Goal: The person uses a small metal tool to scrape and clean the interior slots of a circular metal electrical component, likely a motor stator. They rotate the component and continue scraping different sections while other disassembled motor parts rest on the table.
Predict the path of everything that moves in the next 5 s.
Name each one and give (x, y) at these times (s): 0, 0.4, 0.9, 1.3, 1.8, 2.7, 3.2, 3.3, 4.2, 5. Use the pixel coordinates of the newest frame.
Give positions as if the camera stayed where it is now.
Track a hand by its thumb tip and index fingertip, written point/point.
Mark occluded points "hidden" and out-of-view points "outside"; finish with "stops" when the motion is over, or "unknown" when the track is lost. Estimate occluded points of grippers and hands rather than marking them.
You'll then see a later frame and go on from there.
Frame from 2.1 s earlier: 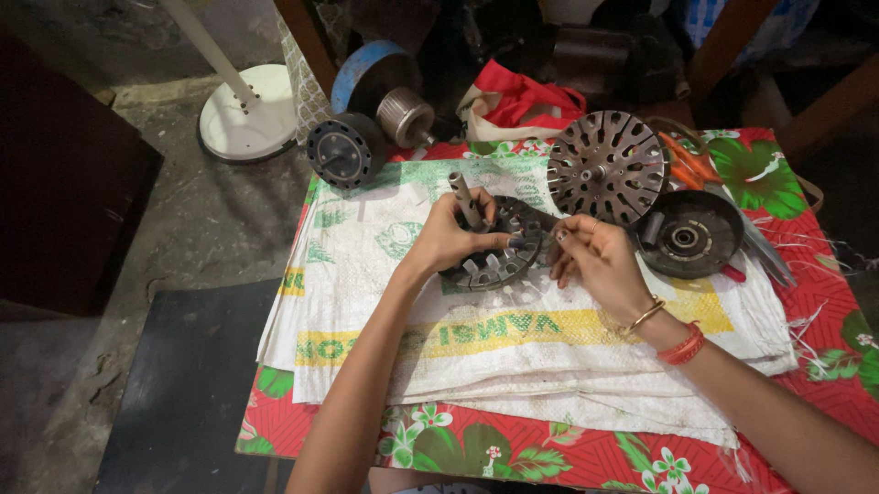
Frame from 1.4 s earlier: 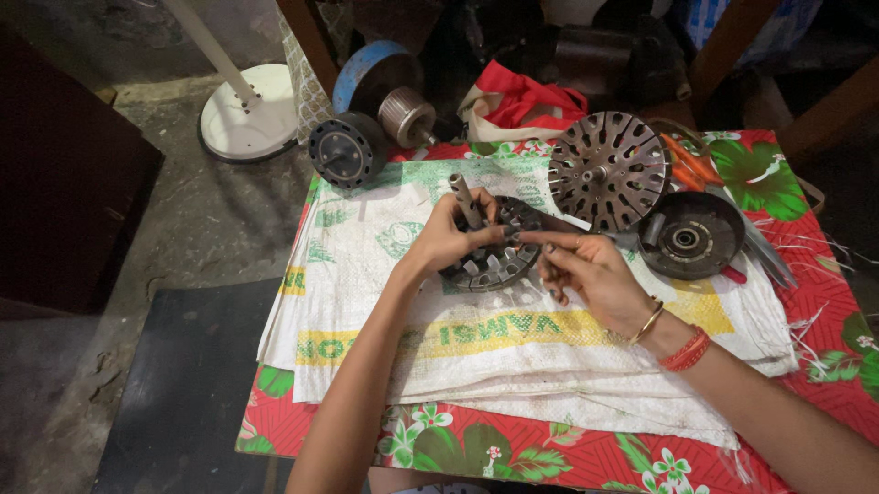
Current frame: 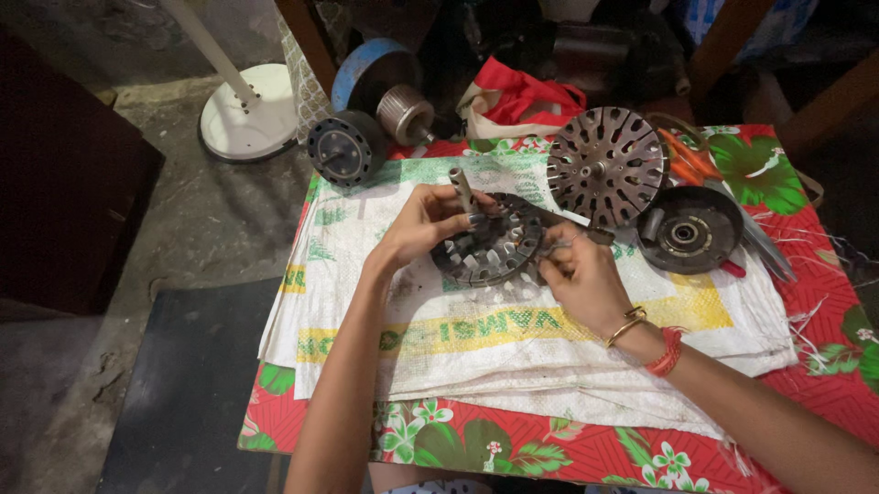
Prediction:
left hand: (472, 224)/(491, 204) (478, 221)/(482, 203) (498, 229)/(496, 208) (503, 242)/(513, 222) (501, 240)/(509, 224) (503, 240)/(508, 225) (505, 238)/(508, 224) (502, 237)/(510, 223) (496, 249)/(511, 217) (505, 240)/(506, 226)
right hand: (543, 264)/(544, 241) (542, 264)/(540, 252) (541, 261)/(533, 257) (557, 266)/(549, 259) (599, 255)/(578, 259) (557, 295)/(544, 287) (563, 274)/(551, 266) (566, 266)/(548, 255) (545, 255)/(518, 235) (541, 245)/(514, 232)

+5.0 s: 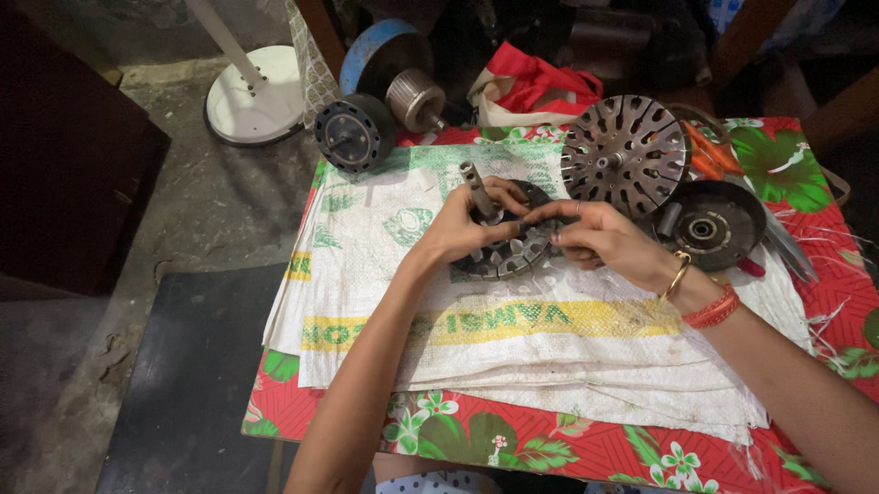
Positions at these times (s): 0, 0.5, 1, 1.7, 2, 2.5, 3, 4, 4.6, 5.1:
right hand: (557, 238)/(528, 224) (551, 217)/(548, 205) (559, 205)/(558, 199) (571, 217)/(560, 206) (572, 213)/(563, 203) (565, 210)/(563, 198) (563, 210)/(560, 197) (551, 260)/(542, 248) (562, 255)/(558, 244) (561, 244)/(555, 235)

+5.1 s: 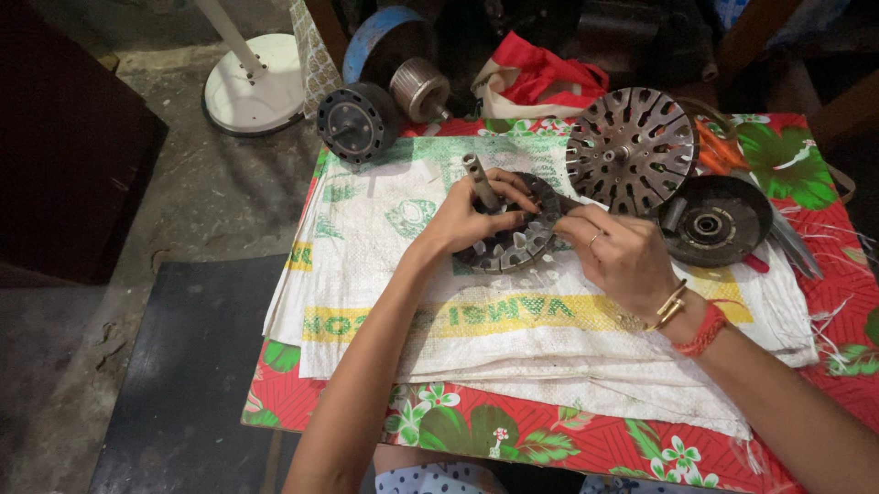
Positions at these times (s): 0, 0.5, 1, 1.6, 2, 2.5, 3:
right hand: (568, 237)/(563, 227) (545, 215)/(544, 206) (541, 201)/(540, 190) (574, 210)/(570, 195) (571, 217)/(568, 205) (557, 260)/(552, 249) (580, 307)/(568, 309)

